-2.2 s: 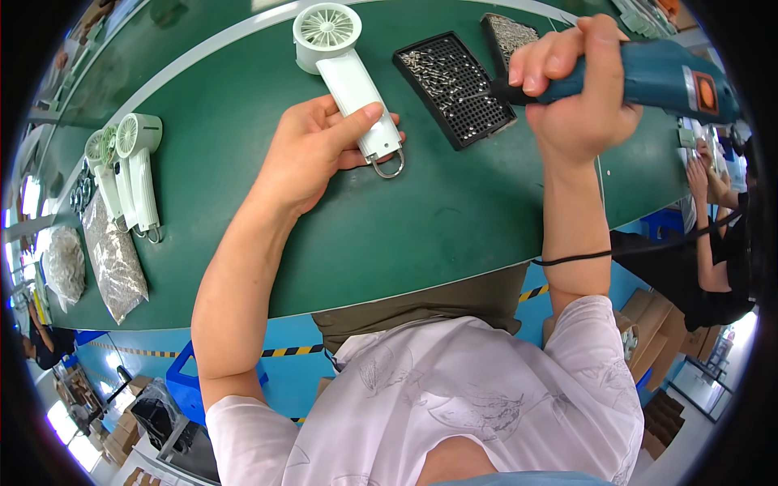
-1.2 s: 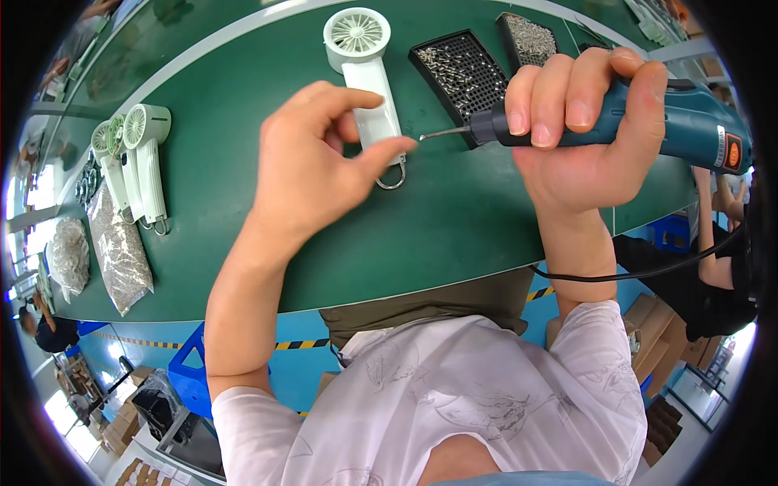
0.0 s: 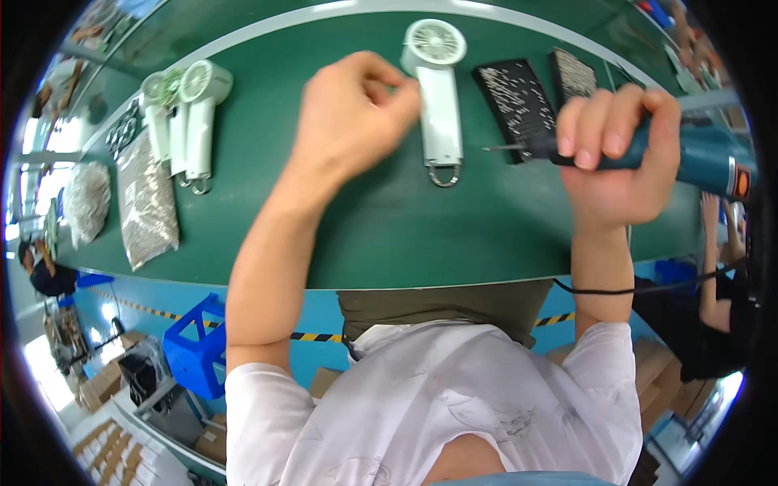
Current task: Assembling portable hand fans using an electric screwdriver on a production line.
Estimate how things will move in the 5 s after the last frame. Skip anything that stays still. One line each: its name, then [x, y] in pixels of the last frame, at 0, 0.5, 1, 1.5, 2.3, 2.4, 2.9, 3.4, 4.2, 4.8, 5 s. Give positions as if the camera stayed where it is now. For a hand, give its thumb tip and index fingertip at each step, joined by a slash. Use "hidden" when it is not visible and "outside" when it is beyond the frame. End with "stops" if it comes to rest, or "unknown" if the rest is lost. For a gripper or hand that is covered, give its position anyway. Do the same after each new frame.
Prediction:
mint green handheld fan: [438, 97] [453, 99] [441, 91] [441, 91] [449, 90] [450, 89] [401, 116] [427, 172] [448, 177] [442, 180] [452, 183]
teal corded electric screwdriver: [638, 149] [634, 181] [631, 198] [618, 191] [606, 205] [614, 205] [593, 82] [509, 123] [506, 128] [570, 85] [604, 127]
left hand: [434, 100]/[401, 91] [461, 123]/[419, 95] [471, 113]/[443, 104] [471, 112]/[440, 105] [477, 117]/[442, 107] [477, 117]/[442, 106] [383, 167]/[375, 136] [430, 213]/[415, 182] [404, 159]/[427, 89] [415, 168]/[434, 100] [424, 170]/[445, 105]
right hand: [675, 125]/[645, 92] [645, 144]/[612, 114] [663, 191]/[629, 144] [630, 184]/[594, 138] [544, 172]/[541, 160] [551, 164]/[548, 153] [538, 50]/[541, 52] [474, 108]/[489, 119] [457, 114]/[476, 118] [536, 109]/[556, 97] [572, 139]/[591, 137]

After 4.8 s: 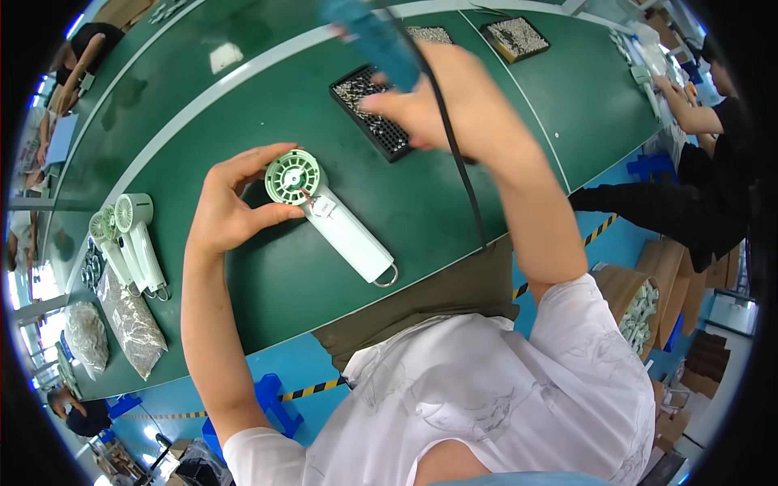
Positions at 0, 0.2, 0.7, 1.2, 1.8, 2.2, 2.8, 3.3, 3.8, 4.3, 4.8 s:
mint green handheld fan: [327, 213] [336, 211] [337, 214] [336, 214] [361, 216] stops
teal corded electric screwdriver: [395, 63] [462, 77] [459, 45] [469, 58] [490, 18] [445, 42] [444, 43] [447, 32] [454, 32] [350, 84] [323, 90]
black perforated screw tray: [429, 40] [429, 40] [426, 62] [420, 70] [411, 75] stops
left hand: [300, 214]/[293, 148] [307, 213]/[304, 147] [312, 215]/[307, 149] [311, 217]/[306, 150] [339, 219]/[334, 153] [338, 221]/[334, 152] [339, 221]/[334, 152] [339, 216]/[335, 148] stops
right hand: [369, 108]/[392, 82] [432, 109]/[457, 95] [440, 66]/[461, 52] [458, 80]/[468, 68] outside outside outside outside outside [296, 40]/[300, 72] [254, 130]/[275, 122]

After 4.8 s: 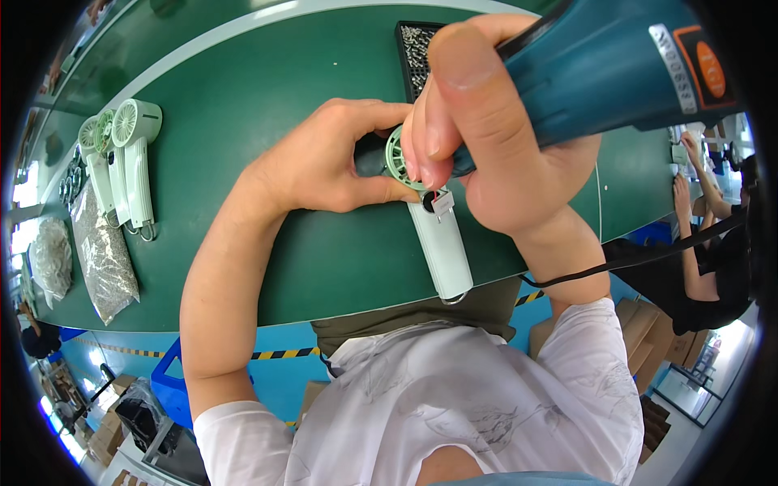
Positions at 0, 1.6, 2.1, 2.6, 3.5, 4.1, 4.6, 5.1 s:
teal corded electric screwdriver: [565, 87] [583, 67] [584, 64] [590, 64] [651, 89] [595, 62] [525, 30] [560, 35]
left hand: [409, 197]/[430, 126] [399, 209]/[415, 128] [399, 208]/[416, 127] [397, 209]/[416, 128] [408, 199]/[427, 122] [412, 196]/[425, 118] [407, 202]/[418, 133] [399, 203]/[409, 139]
right hand: [451, 71]/[443, 73] [599, 8]/[587, 20] [591, 7]/[582, 19] [587, 9]/[581, 21] [665, 44]/[642, 33] outside/[517, 14] [369, 37]/[395, 38] outside/[453, 40]

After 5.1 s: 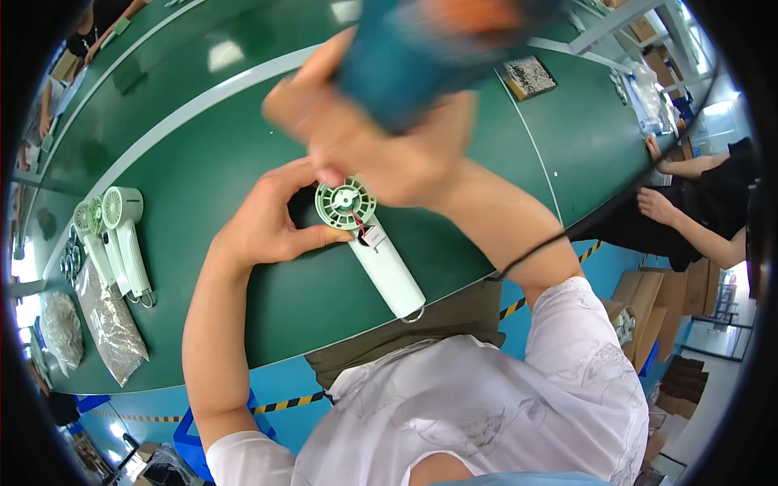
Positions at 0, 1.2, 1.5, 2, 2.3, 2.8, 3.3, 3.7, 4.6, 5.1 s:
mint green handheld fan: [370, 243] [379, 234] [379, 235] [377, 235] [378, 235] [369, 242] [363, 247] [358, 252] [369, 247] [339, 227]
teal corded electric screwdriver: [407, 63] [537, 65] [538, 65] [537, 65] [521, 56] [579, 67] [486, 111] [443, 99] [478, 43] [643, 164]
left hand: [346, 241]/[344, 183] [343, 247]/[342, 171] [343, 245]/[344, 170] [343, 245]/[344, 170] [343, 242]/[344, 170] [349, 238]/[353, 166] [354, 230]/[357, 160] [354, 236]/[358, 166] [321, 234]/[321, 173] [273, 205]/[267, 142]
right hand: [309, 70]/[319, 108] [517, 24]/[511, 35] [518, 23]/[511, 37] [513, 23]/[509, 41] [487, 20]/[488, 37] [559, 16]/[542, 28] [445, 64]/[412, 101] [350, 114]/[350, 117] [396, 80]/[387, 64] [616, 90]/[622, 89]

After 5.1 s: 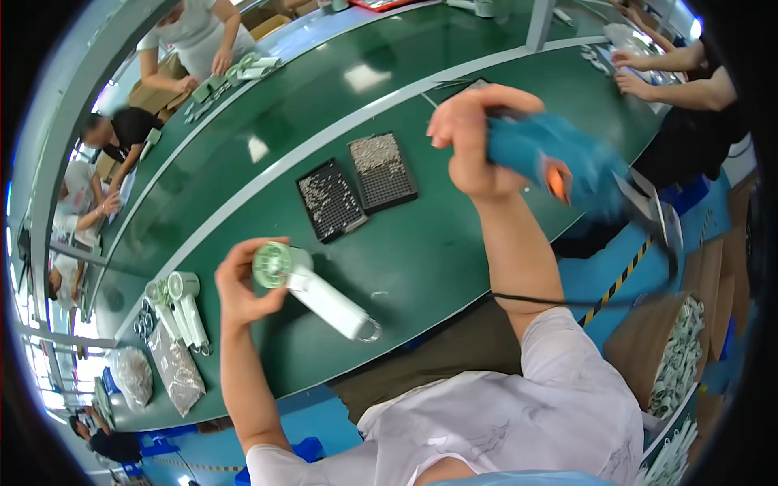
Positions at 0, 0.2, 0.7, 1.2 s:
mint green handheld fan: [311, 289] [319, 197] [573, 163] [553, 142]
teal corded electric screwdriver: [541, 152] [651, 226] [664, 271] [640, 227]
left hand: [281, 279]/[269, 238] [280, 205]/[259, 169] [559, 156]/[536, 133] [485, 177]/[475, 167]
right hand: [464, 100]/[475, 93] [675, 218]/[658, 172] [713, 344]/[698, 311] [705, 280]/[663, 230]

